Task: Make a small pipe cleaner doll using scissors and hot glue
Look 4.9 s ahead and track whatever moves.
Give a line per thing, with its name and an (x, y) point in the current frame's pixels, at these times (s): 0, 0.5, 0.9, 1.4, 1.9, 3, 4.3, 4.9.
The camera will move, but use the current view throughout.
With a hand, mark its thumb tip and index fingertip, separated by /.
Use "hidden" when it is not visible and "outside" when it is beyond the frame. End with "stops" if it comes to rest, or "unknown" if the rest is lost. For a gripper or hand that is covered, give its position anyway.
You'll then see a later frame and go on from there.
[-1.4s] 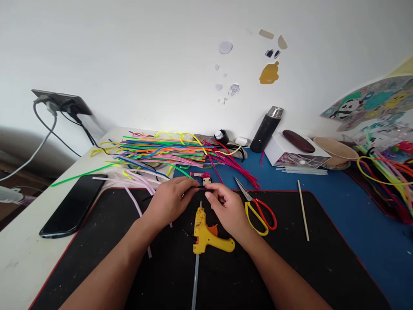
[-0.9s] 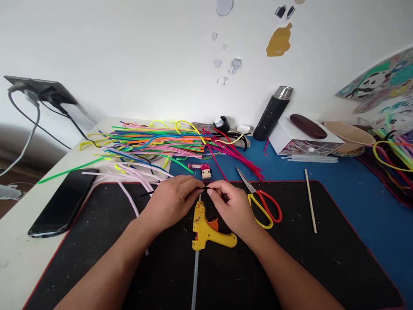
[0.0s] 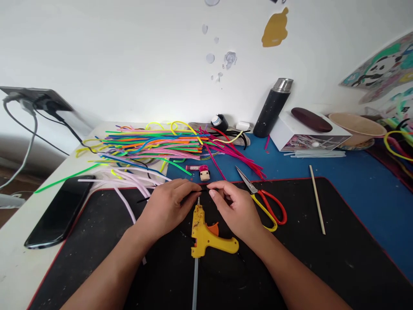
long black pipe cleaner: (202, 190) (202, 193) (202, 192) (201, 193) (202, 193) (192, 177) (147, 198) (146, 200)
left hand: (199, 191)/(201, 192) (201, 194)/(204, 193) (200, 194)/(202, 195) (201, 194)/(203, 196) (201, 195)/(204, 196) (192, 177)/(196, 179) (195, 173)/(197, 175) (194, 174)/(196, 175)
right hand: (212, 191)/(207, 190) (211, 193)/(208, 198) (213, 192)/(208, 195) (211, 194)/(207, 196) (211, 196)/(206, 197) (212, 192)/(209, 196) (215, 188)/(211, 191) (264, 209)/(261, 196)

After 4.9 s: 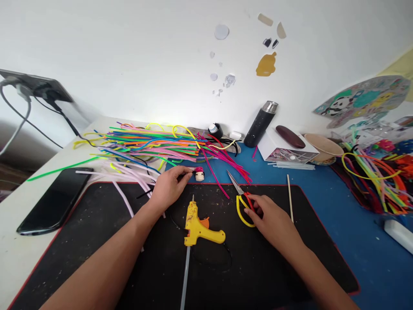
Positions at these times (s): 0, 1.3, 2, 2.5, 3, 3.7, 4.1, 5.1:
red and yellow handled scissors: (243, 197) (232, 184) (213, 173) (224, 177) (208, 194) (205, 202) stops
long black pipe cleaner: (145, 194) (185, 165) (189, 185) (181, 163) (182, 166) (185, 175) (188, 178) (188, 177)
left hand: (191, 173)/(192, 175) (186, 166)/(186, 173) (204, 191)/(201, 198) (183, 165)/(188, 172) (180, 168)/(180, 173) (187, 175)/(187, 181) (188, 178)/(189, 183) (190, 179)/(191, 184)
right hand: (248, 208)/(246, 197) (225, 193)/(222, 180) (231, 170)/(202, 169) (225, 167)/(205, 169) (198, 188)/(194, 188) (191, 203)/(194, 200) (193, 203)/(195, 201) (195, 203)/(196, 202)

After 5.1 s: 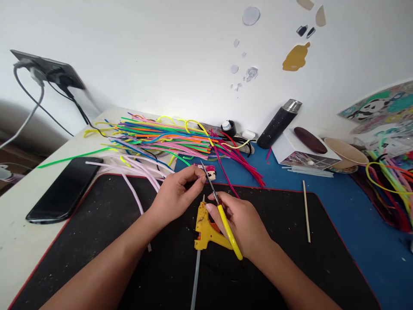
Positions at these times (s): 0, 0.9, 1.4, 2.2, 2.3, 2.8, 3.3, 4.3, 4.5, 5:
red and yellow handled scissors: (219, 206) (220, 206) (219, 206) (219, 207) (220, 207) (221, 209) (222, 208) (219, 203) (226, 199) (234, 203)
long black pipe cleaner: (203, 177) (203, 177) (203, 179) (203, 180) (203, 180) (205, 181) (204, 182) (202, 177) (197, 168) (198, 167)
left hand: (205, 179)/(205, 184) (205, 180)/(205, 185) (206, 180)/(206, 185) (205, 180)/(205, 184) (206, 181)/(205, 185) (208, 182)/(206, 187) (208, 182)/(207, 186) (206, 177)/(204, 183) (200, 168)/(197, 174) (200, 168)/(198, 171)
right hand: (208, 205)/(208, 204) (209, 205)/(210, 207) (206, 207)/(210, 205) (203, 213)/(210, 202) (203, 213)/(210, 202) (206, 210)/(212, 209) (207, 204)/(214, 213) (210, 201)/(214, 210) (214, 200)/(217, 205) (237, 211)/(230, 202)

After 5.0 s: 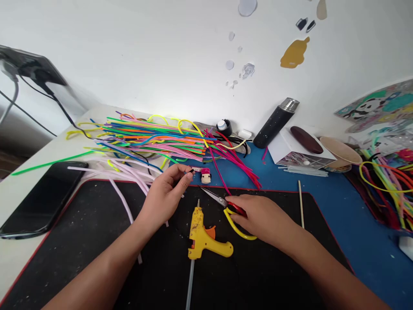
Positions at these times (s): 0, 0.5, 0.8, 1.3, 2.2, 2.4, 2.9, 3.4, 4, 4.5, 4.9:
red and yellow handled scissors: (230, 208) (222, 212) stops
long black pipe cleaner: (191, 172) (190, 172) (190, 172) (190, 172) (196, 183) (196, 183) (195, 185) (193, 184) (203, 184) (204, 190) (205, 191)
short black pipe cleaner snippet: hidden hidden (204, 160) (204, 159) (205, 185) (205, 185) (206, 190) (205, 189) (212, 186) (213, 189) (211, 190)
left hand: (193, 173)/(191, 176) (195, 174)/(192, 176) (195, 172)/(193, 175) (194, 174)/(193, 175) (208, 186)/(200, 195) (210, 187)/(198, 197) (212, 188)/(197, 201) (208, 184)/(195, 198) (205, 184)/(200, 199) (206, 190)/(206, 192) (208, 194)/(207, 193)
right hand: (233, 215)/(226, 206) (215, 169)/(212, 169) (208, 164)/(206, 164) (208, 163)/(205, 164) (205, 187)/(207, 192) (206, 189)/(206, 193) (209, 191)/(204, 190) (208, 193)/(207, 190) (214, 189)/(212, 190) stops

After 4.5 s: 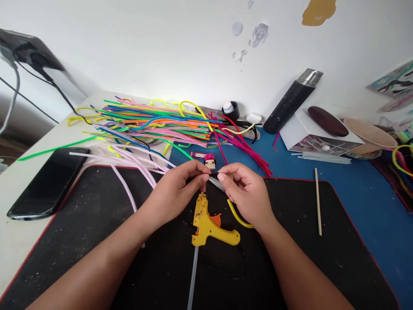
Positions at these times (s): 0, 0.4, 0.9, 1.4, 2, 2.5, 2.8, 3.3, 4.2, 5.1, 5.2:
long black pipe cleaner: (208, 176) (209, 177) (209, 177) (210, 177) (211, 179) (209, 179) (209, 177) (210, 178) (207, 182) (173, 217) (175, 216)
left hand: (210, 175)/(210, 178) (212, 179)/(211, 179) (213, 179)/(212, 178) (214, 180)/(213, 179) (215, 182)/(213, 180) (212, 181)/(210, 184) (212, 178)/(209, 181) (214, 181)/(210, 184) (214, 184)/(211, 191) (214, 192)/(204, 206) (218, 192)/(205, 203)
right hand: (219, 175)/(219, 178) (217, 176)/(217, 179) (216, 177)/(217, 182) (217, 177)/(217, 182) (217, 179)/(217, 183) (215, 180)/(214, 182) (218, 177)/(214, 178) (216, 181)/(214, 183) (216, 183)/(215, 184) (210, 193)/(210, 197) (211, 191)/(210, 195)

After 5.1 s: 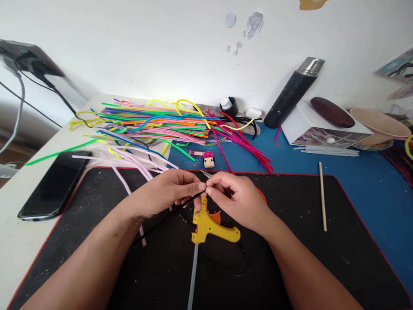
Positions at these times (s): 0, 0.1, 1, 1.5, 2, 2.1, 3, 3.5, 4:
long black pipe cleaner: (171, 215) (173, 214) (199, 222) (210, 176) stops
left hand: (211, 189)/(203, 204) (214, 189)/(203, 201) (202, 159)/(191, 171) (205, 163)/(202, 171) (214, 171)/(208, 181) (214, 172)/(208, 181) (217, 177)/(211, 176) stops
right hand: (209, 191)/(208, 195) (209, 189)/(208, 193) (208, 180)/(210, 174) (206, 182)/(207, 170) (210, 180)/(210, 174) (210, 180)/(210, 175) (213, 175)/(216, 176) stops

